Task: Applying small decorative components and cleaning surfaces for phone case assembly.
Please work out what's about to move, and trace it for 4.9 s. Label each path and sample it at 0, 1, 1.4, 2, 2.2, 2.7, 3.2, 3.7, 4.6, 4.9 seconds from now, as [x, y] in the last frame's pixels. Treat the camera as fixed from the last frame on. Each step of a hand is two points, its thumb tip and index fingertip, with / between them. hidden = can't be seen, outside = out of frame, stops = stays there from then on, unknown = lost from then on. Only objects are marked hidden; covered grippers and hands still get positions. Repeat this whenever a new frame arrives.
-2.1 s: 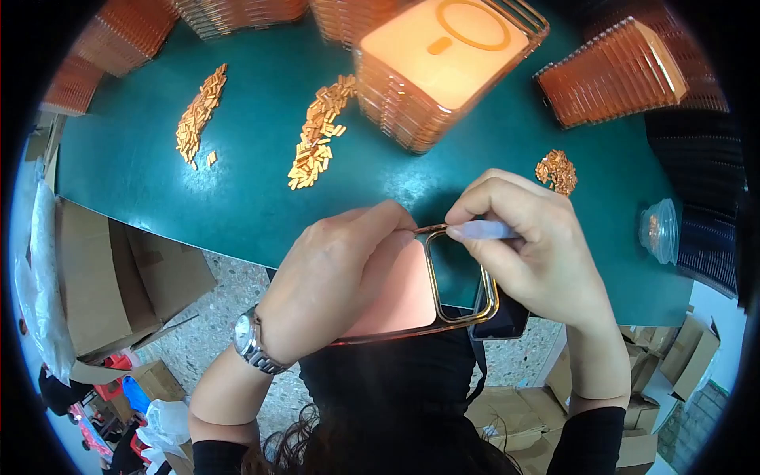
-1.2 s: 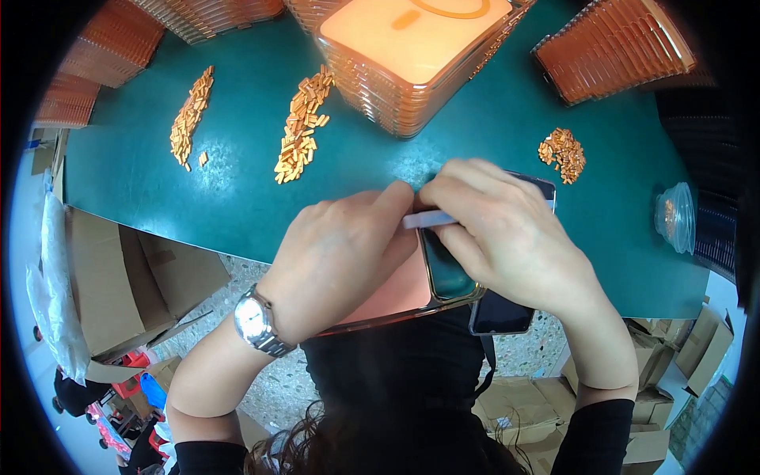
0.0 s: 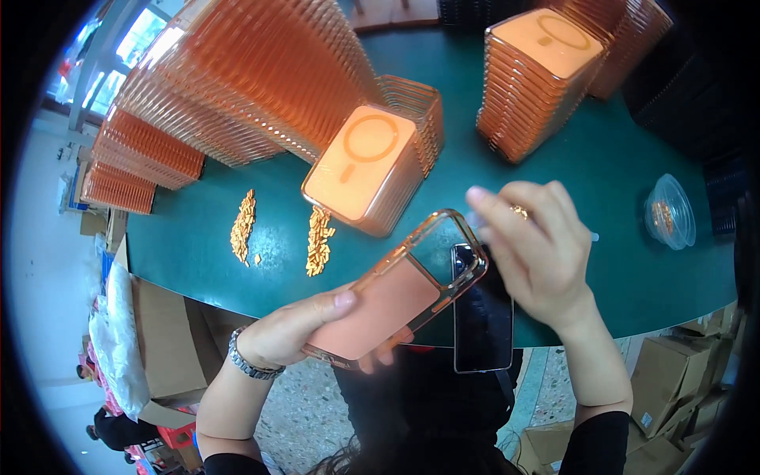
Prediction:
orange phone case with clear rim: [389, 297] [322, 347] [394, 339] [415, 337] [417, 338] [414, 339] [407, 334] [406, 335] [399, 309] [353, 146]
light blue pen-shaped tool: [528, 228] [551, 235] [547, 222] [466, 279] [474, 275] [493, 280] [497, 287] [495, 289] [531, 251] [615, 226]
left hand: [347, 290]/[398, 296] [303, 341]/[354, 318] [386, 300]/[390, 287] [413, 293]/[410, 292] [416, 295]/[408, 291] [420, 298]/[410, 295] [414, 296]/[403, 295] [401, 308]/[393, 299] [368, 352]/[374, 276] [385, 185]/[326, 107]
right hand: [480, 231]/[475, 192] [519, 238]/[510, 227] [522, 233]/[514, 223] [441, 296]/[439, 291] [449, 292]/[445, 281] [455, 303]/[440, 271] [444, 299]/[436, 280] [443, 306]/[425, 272] [454, 283]/[439, 269] [574, 189]/[567, 155]

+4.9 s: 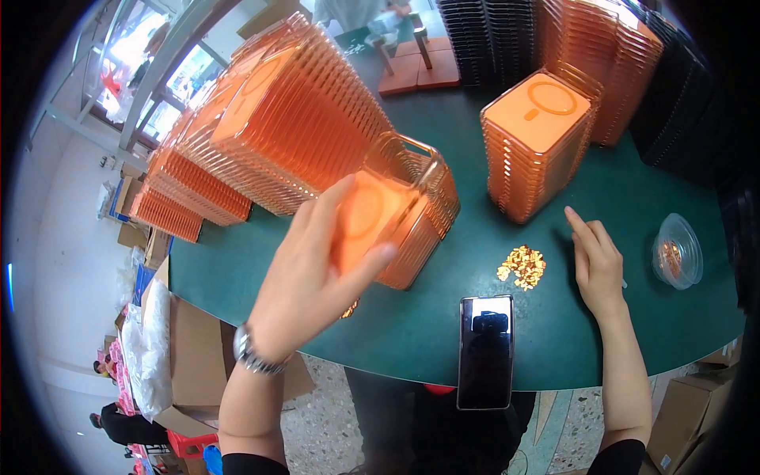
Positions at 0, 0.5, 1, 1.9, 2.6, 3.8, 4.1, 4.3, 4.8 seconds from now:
orange phone case with clear rim: [544, 104] [544, 104] [555, 93] [419, 375] [428, 372] [428, 374] [426, 375] [429, 378] [405, 380]
light blue pen-shaped tool: [615, 273] [605, 268] [602, 263] [568, 295] [566, 307] [552, 300] [474, 343] [479, 335] [446, 341]
left hand: [395, 252]/[354, 184] [406, 259]/[369, 164] [572, 121]/[541, 57] [399, 347]/[402, 334] [423, 348]/[427, 338] [424, 346]/[426, 343] [424, 345]/[427, 343] [426, 342]/[425, 342] [405, 357]/[400, 353]
right hand: [577, 241]/[568, 210] [561, 242]/[556, 214] [560, 245]/[556, 216] [543, 303]/[532, 291] [552, 306]/[550, 301] [542, 302]/[545, 297] [453, 356]/[446, 343] [462, 348]/[450, 335] [429, 351]/[424, 344]

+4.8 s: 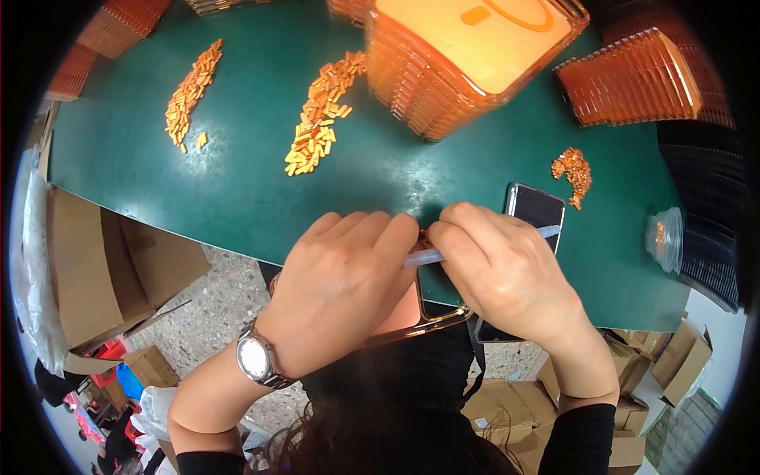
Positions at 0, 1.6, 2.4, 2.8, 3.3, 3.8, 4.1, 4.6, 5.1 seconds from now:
orange phone case with clear rim: [392, 297] [340, 293] [368, 293] [365, 293] [365, 291] [367, 290] [336, 305] [282, 324] [294, 307]
light blue pen-shaped tool: [481, 245] [482, 232] [465, 236] [458, 230] [496, 228] [489, 242] [455, 219] [397, 181] [364, 168]
left hand: [400, 260]/[396, 254] [346, 243]/[346, 235] [370, 245]/[372, 235] [370, 242]/[368, 232] [381, 239]/[377, 229] [392, 246]/[375, 237] [334, 270]/[329, 259] [270, 289]/[274, 276] [273, 273]/[270, 256]
right hand: [443, 255]/[444, 244] [445, 231]/[448, 215] [432, 246]/[422, 231] [426, 240]/[417, 225] [442, 243]/[425, 193] [429, 250]/[424, 222] [416, 237]/[395, 191] [356, 185]/[333, 170] [349, 177]/[356, 165]

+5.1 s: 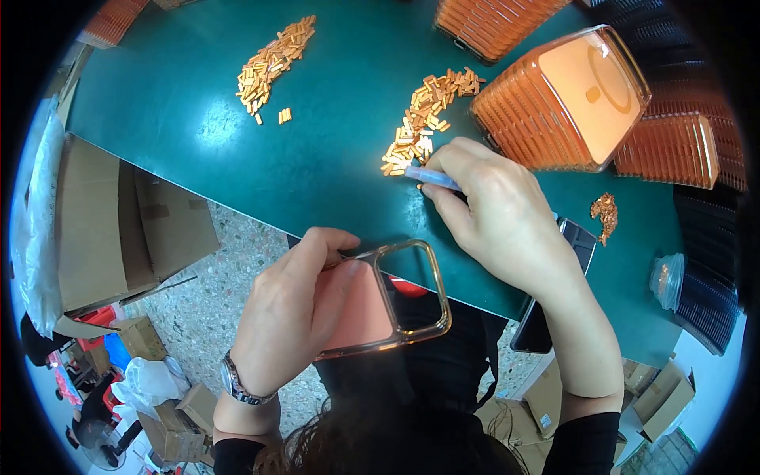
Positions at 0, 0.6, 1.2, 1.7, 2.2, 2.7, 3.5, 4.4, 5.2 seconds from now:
orange phone case with clear rim: [362, 303] [417, 301] [429, 292] [430, 289] [392, 291] [403, 292] [456, 300] [455, 301] [452, 295]
light blue pen-shaped tool: [449, 182] [499, 241] [519, 238] [525, 258] [346, 139] [339, 106] [521, 257] [553, 259] [545, 259]
left hand: [344, 266]/[344, 249] [408, 254]/[409, 244] [440, 248]/[416, 241] [443, 253]/[426, 249] [379, 273]/[382, 258] [388, 274]/[403, 245] [452, 253]/[452, 245] [468, 254]/[449, 249] [458, 250]/[446, 245]
right hand: [435, 188]/[441, 177] [457, 261]/[466, 253] [478, 250]/[473, 224] [474, 261]/[469, 232] [341, 146]/[325, 125] [309, 113]/[311, 105] [512, 259]/[513, 250] [501, 264]/[505, 230] [493, 257]/[494, 241]

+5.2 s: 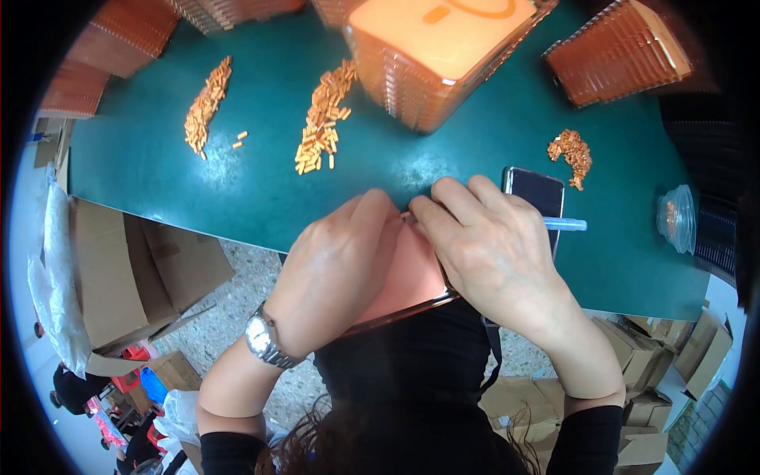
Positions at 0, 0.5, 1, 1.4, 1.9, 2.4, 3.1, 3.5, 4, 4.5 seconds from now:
orange phone case with clear rim: [398, 275] [475, 142] [466, 6] stops
orange phone case with clear rim: [665, 36] [665, 36] [665, 36] [665, 36] hidden [279, 254] [375, 284] [371, 279] [364, 265] [381, 276]
light blue pen-shaped tool: [499, 221] [571, 208] [616, 200] [609, 203] [612, 201] [620, 197] [247, 137] [256, 141] [426, 211] [444, 201]
left hand: [391, 229]/[378, 227] [503, 275]/[414, 54] [459, 76]/outside unknown
right hand: [439, 231]/[434, 213] [606, 188]/[635, 160] [590, 181]/[593, 155] [577, 187]/[590, 155] [582, 186]/[593, 155] [603, 186]/[610, 158] [229, 150]/[238, 140] [233, 157]/[231, 149] [417, 216]/[410, 203] [414, 227]/[406, 212]

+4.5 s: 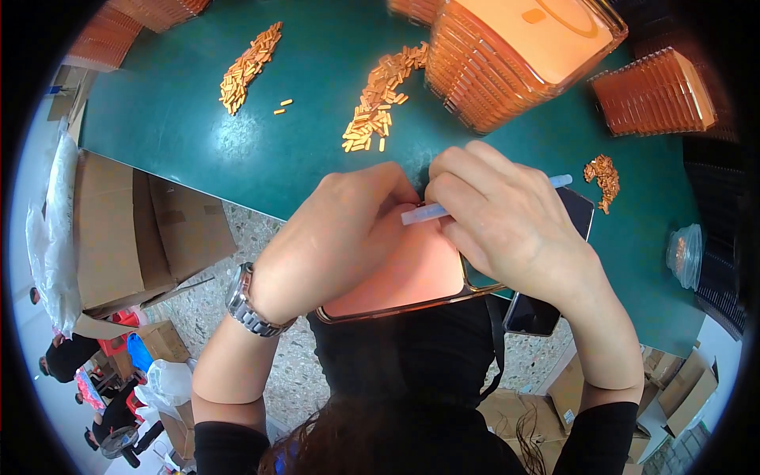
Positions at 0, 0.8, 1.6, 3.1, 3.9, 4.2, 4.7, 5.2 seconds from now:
orange phone case with clear rim: [410, 267] [408, 268] [332, 251] [423, 279] [428, 275] [417, 289] [464, 268] [468, 268]
light blue pen-shaped tool: [487, 199] [515, 216] [462, 168] [511, 229] [544, 243] [635, 243] [611, 245] [618, 239]
left hand: [397, 212]/[399, 205] [413, 221]/[396, 212] [311, 252]/[287, 237] [425, 237]/[426, 229] [434, 232]/[426, 225] [431, 230]/[440, 225] [473, 221]/[482, 215] [480, 220]/[478, 213]
right hand: [451, 221]/[450, 204] [458, 228]/[448, 195] [425, 170]/[399, 149] [480, 241]/[487, 226] [477, 245]/[477, 211] [621, 232]/[620, 216] [602, 242]/[603, 224] [598, 235]/[602, 228]

